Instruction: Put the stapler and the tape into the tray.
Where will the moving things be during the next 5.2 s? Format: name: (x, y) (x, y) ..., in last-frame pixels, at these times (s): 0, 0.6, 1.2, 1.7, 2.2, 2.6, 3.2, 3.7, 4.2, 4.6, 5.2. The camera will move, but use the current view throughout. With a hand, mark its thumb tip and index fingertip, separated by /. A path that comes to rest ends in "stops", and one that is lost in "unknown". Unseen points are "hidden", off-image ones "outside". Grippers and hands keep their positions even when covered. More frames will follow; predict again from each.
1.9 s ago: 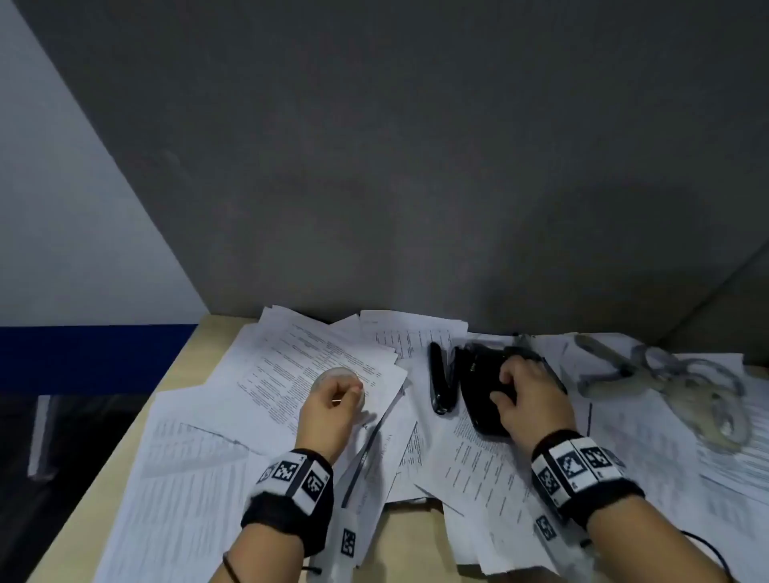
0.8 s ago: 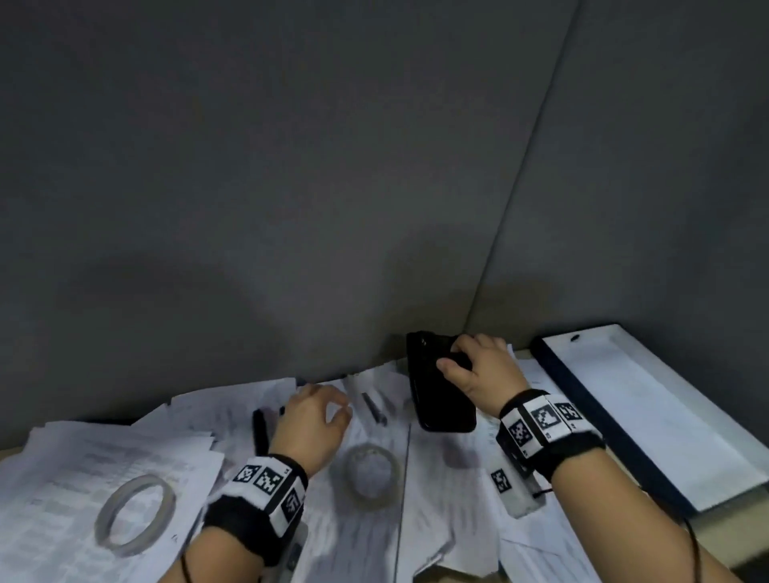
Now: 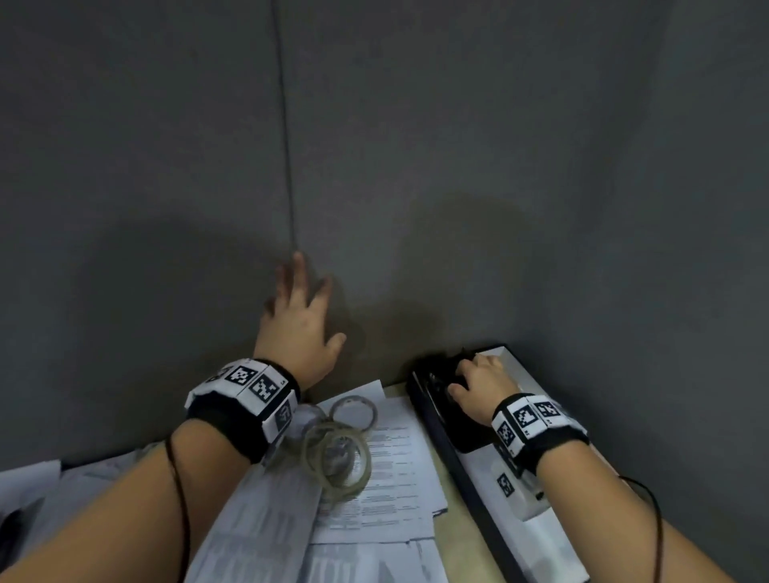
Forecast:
black stapler: (8, 535) (8, 535) (8, 535) (8, 535) outside (114, 529) (332, 475) (473, 446) (492, 399) (478, 373) (478, 362)
left hand: (343, 332)/(327, 275) (340, 349)/(320, 276) (235, 424)/(225, 377) (40, 564)/(36, 531) outside (80, 553)/(70, 539) (308, 483)/(294, 455) (417, 394)/(415, 371) (413, 319)/(403, 261) (415, 323)/(395, 263) (405, 331)/(402, 272)
right hand: (450, 382)/(460, 372) (437, 386)/(445, 379) (336, 457)/(335, 445) (148, 565)/(151, 559) outside (148, 533)/(145, 497) (326, 490)/(320, 462) (469, 473)/(479, 440) (510, 403)/(502, 385) (494, 372)/(481, 357) (490, 395)/(480, 377)

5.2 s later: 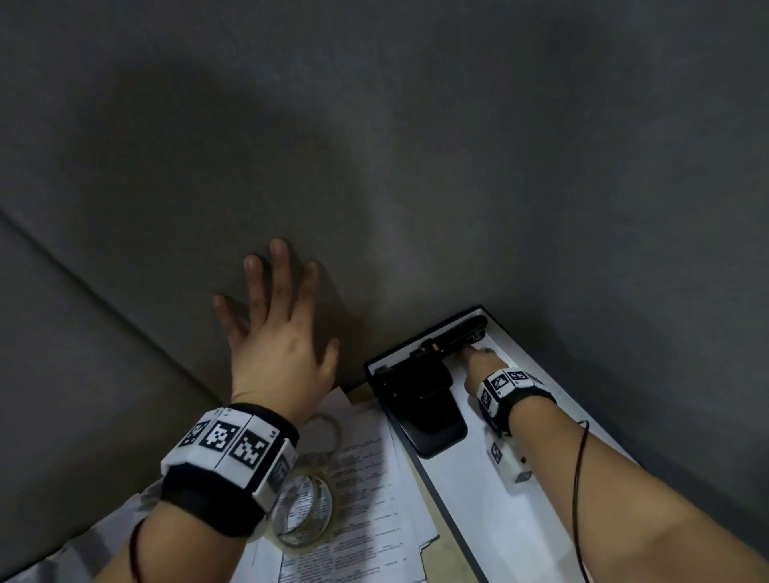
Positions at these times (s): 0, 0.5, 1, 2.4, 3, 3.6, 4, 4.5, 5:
white stapler: outside outside outside outside (415, 472) (509, 390) (489, 375) (475, 348) (472, 355)
left hand: (333, 348)/(308, 271) (286, 408)/(257, 342) outside outside/(73, 580) (296, 474)/(280, 416) (329, 348)/(292, 271) (333, 355)/(289, 271) (326, 353)/(291, 268) (253, 411)/(219, 335)
right hand: (475, 376)/(462, 352) (451, 404)/(461, 413) (276, 515)/(281, 534) outside/(109, 558) (417, 482)/(433, 467) (486, 380)/(497, 400) (481, 382)/(481, 387) (461, 359)/(465, 358) (445, 408)/(451, 422)

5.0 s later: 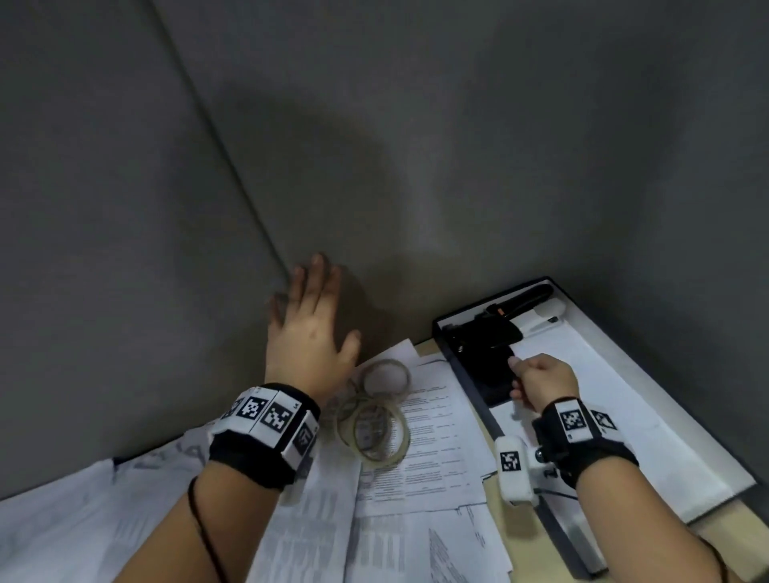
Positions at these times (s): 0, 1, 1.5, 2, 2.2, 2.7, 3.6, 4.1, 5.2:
beige stapler: hidden (249, 452) (214, 464) (277, 463) (320, 467) (542, 409) (547, 331) stops
left hand: (356, 332)/(334, 265) (184, 549)/(187, 523) (219, 493)/(226, 500) (275, 453)/(293, 467) (318, 449)/(328, 454) (397, 368)/(381, 314) (388, 295)/(351, 212) (378, 300)/(352, 218) outside
right hand: (512, 360)/(517, 372) (283, 461)/(277, 437) (226, 452)/(237, 422) (270, 490)/(305, 438) (331, 446)/(338, 434) (541, 388)/(535, 399) (540, 325)/(538, 334) (532, 350)/(535, 358) (354, 461)/(355, 456)

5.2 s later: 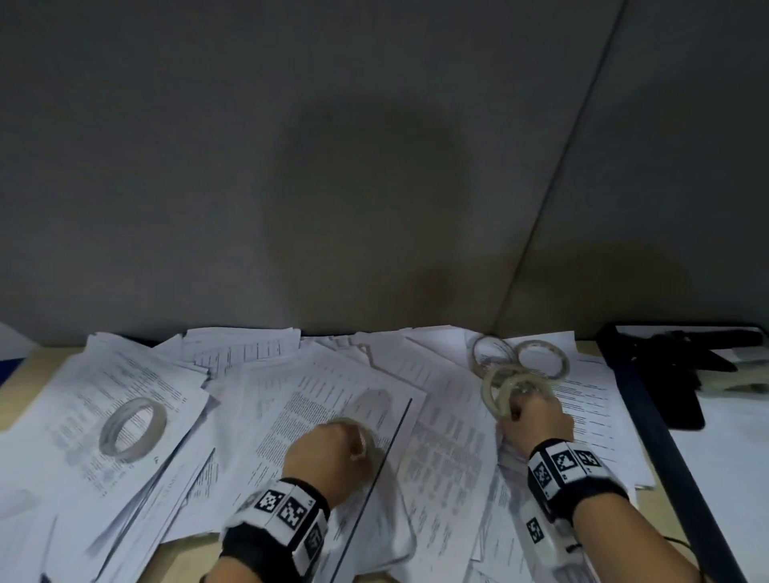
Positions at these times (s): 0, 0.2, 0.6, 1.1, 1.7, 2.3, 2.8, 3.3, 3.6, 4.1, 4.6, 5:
yellowish tape roll: (351, 442) (342, 449) (349, 426) (441, 430) (470, 431) (573, 426) (695, 468) outside outside outside outside outside
yellowish tape roll: (525, 399) (510, 406) (478, 416) (602, 451) (683, 438) (698, 450) (711, 461) stops
yellowish tape roll: (507, 387) (494, 403) (455, 437) (459, 435) (494, 439) (573, 425) (708, 483) outside (764, 466) outside (762, 448) (762, 448)
left hand: (371, 451)/(361, 450) (371, 462)/(357, 467) (368, 440)/(369, 430) (450, 449)/(464, 429) (501, 459)/(498, 433) (563, 427)/(564, 434) (676, 462)/(671, 454) (730, 465)/(719, 455) (729, 500)/(710, 498) (724, 504)/(710, 503) (741, 506)/(728, 500) (589, 401)/(577, 396)
right hand: (508, 416)/(506, 412) (491, 424)/(495, 425) (483, 446)/(471, 444) (612, 451)/(595, 455) (693, 459)/(683, 437) (687, 446)/(673, 414) (700, 484)/(710, 468) outside outside/(755, 456) outside outside (721, 439)/(721, 429)

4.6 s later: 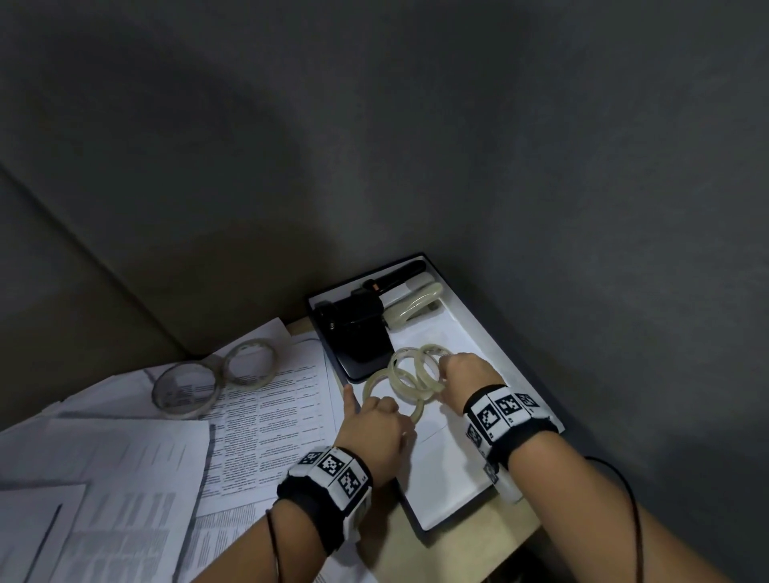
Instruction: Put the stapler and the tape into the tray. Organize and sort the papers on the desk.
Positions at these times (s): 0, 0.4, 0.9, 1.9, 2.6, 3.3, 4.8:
wide clear tape roll: (186, 389) (186, 389) (214, 365) (418, 456) (424, 460) stops
thin clear tape roll: (251, 363) (251, 363) (251, 363) (251, 363) (313, 375) (447, 434) hidden
left hand: (407, 432)/(408, 425) (276, 398)/(273, 393) (222, 394)/(226, 373) (302, 411)/(306, 390) (290, 402)/(302, 402) (380, 433)/(386, 426) outside
right hand: (442, 390)/(443, 373) (374, 386)/(377, 374) (341, 419)/(341, 405) (407, 456)/(405, 460) (402, 412)/(395, 399) (460, 447)/(452, 447) outside

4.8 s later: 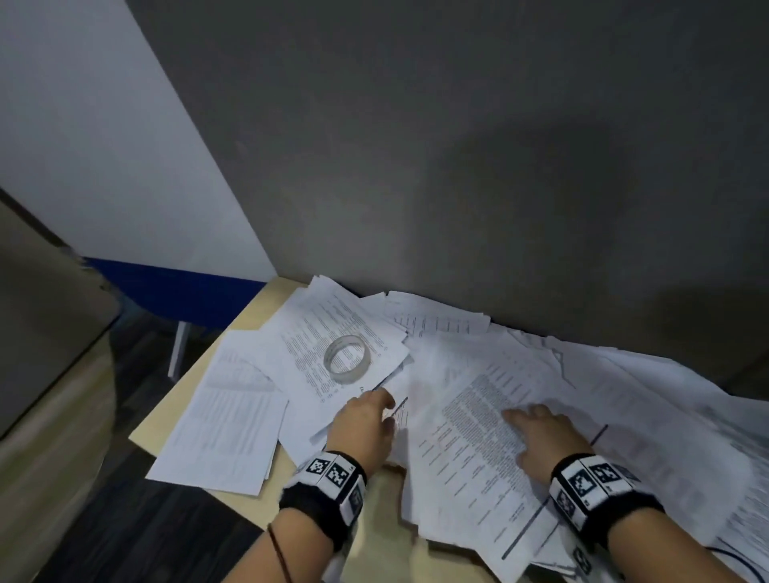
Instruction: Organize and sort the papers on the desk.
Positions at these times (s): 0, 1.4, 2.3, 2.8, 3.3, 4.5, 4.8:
wide clear tape roll: (347, 358) outside outside outside outside outside outside
left hand: (391, 413)/(394, 398) outside outside outside outside outside (673, 529)/(673, 515)
right hand: (519, 448)/(501, 403) outside outside outside outside outside outside

